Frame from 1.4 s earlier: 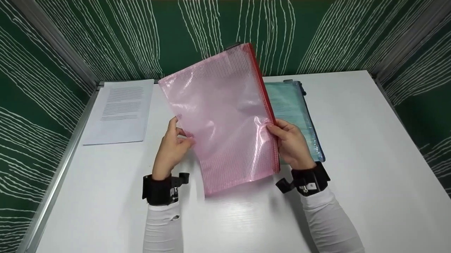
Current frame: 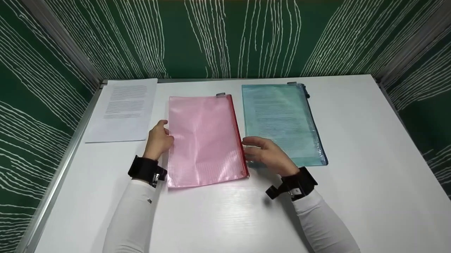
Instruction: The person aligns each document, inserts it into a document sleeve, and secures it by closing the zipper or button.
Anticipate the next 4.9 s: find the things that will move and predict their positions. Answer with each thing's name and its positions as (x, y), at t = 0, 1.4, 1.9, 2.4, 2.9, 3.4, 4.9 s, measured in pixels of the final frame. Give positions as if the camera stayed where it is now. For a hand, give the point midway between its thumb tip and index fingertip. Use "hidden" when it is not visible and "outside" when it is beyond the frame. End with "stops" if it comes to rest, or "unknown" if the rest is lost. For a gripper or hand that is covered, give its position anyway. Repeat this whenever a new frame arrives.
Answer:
white printed document: (123, 110) (123, 110) (124, 113) (133, 121) (162, 132) (191, 144) (249, 117)
left hand: (178, 127) (147, 128) (151, 132) (154, 133) (178, 140) (219, 160) (218, 126)
right hand: (252, 144) (235, 142) (224, 145) (218, 143) (216, 134) (223, 139) (289, 121)

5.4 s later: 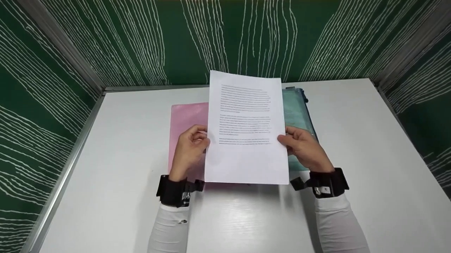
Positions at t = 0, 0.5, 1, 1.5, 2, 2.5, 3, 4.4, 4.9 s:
pink document sleeve with red zipper: (197, 138) (197, 138) (197, 138) (197, 138) (200, 149) (196, 141) (198, 140) (211, 138) (212, 137)
white printed document: (247, 128) (250, 129) (267, 125) (287, 128) (288, 130) (284, 131) (276, 142) (268, 139) (267, 136)
left hand: (218, 135) (219, 137) (229, 148) (241, 160) (236, 165) (220, 155) (215, 152) (230, 160) (235, 165)
right hand: (284, 131) (290, 131) (307, 127) (325, 130) (326, 131) (325, 130) (314, 138) (305, 133) (308, 129)

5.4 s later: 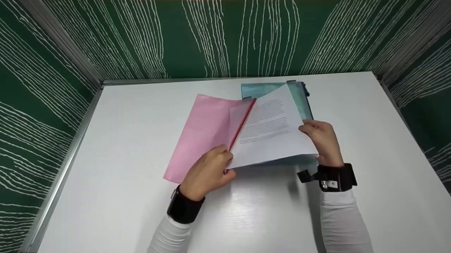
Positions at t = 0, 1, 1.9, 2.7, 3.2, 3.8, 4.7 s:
pink document sleeve with red zipper: (209, 136) (210, 134) (209, 134) (213, 135) (219, 134) (223, 134) (226, 135)
white printed document: (266, 129) (262, 129) (256, 128) (249, 129) (244, 130) (238, 132) (233, 133)
left hand: (234, 169) (245, 167) (240, 153) (246, 154) (249, 155) (252, 155) (256, 158)
right hand: (309, 123) (299, 120) (292, 124) (288, 125) (283, 127) (276, 128) (269, 130)

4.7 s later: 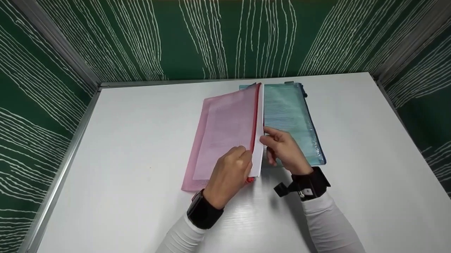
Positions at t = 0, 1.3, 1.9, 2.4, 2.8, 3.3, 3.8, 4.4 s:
pink document sleeve with red zipper: (225, 136) (233, 135) (233, 132) (237, 136) stops
left hand: (255, 160) (263, 153) (250, 152) (252, 151) stops
right hand: (268, 132) (266, 136) (266, 136) (261, 147) (252, 152) (255, 155) stops

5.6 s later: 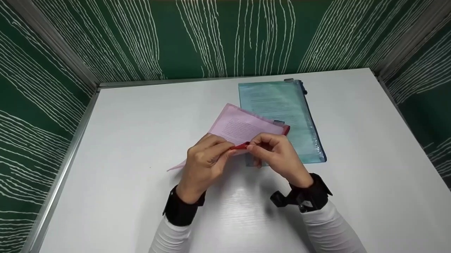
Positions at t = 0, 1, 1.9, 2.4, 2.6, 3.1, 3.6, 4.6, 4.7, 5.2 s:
pink document sleeve with red zipper: (233, 137) (231, 137) (230, 138) (228, 137) (228, 137) (227, 137) (226, 137) (223, 137) (223, 137) (219, 137)
white printed document: (234, 136) (232, 136) (231, 136) (230, 136) (229, 136) (229, 136) (227, 136) (224, 138) (224, 138) (220, 139)
left hand: (245, 147) (239, 143) (235, 142) (232, 140) (231, 140) (227, 140) (224, 137) (216, 135) (216, 135) (210, 133)
right hand: (258, 149) (258, 147) (259, 145) (261, 143) (261, 142) (264, 141) (265, 140) (269, 137) stops

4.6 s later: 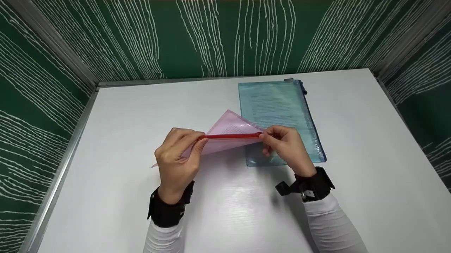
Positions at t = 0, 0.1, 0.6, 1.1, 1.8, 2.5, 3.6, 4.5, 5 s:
pink document sleeve with red zipper: (223, 137) (223, 137) (220, 137) (219, 138) (218, 137) (215, 137) (211, 137) (207, 138) (206, 138)
white printed document: (224, 138) (224, 138) (220, 139) (220, 139) (218, 139) (215, 139) (212, 139) (208, 140) (207, 140)
left hand: (216, 135) (216, 135) (210, 133) (209, 132) (205, 131) (198, 129) (191, 127) (184, 126) (181, 127)
right hand: (269, 137) (269, 137) (271, 136) (271, 136) (273, 136) (274, 134) (279, 132) (282, 132) (282, 132)

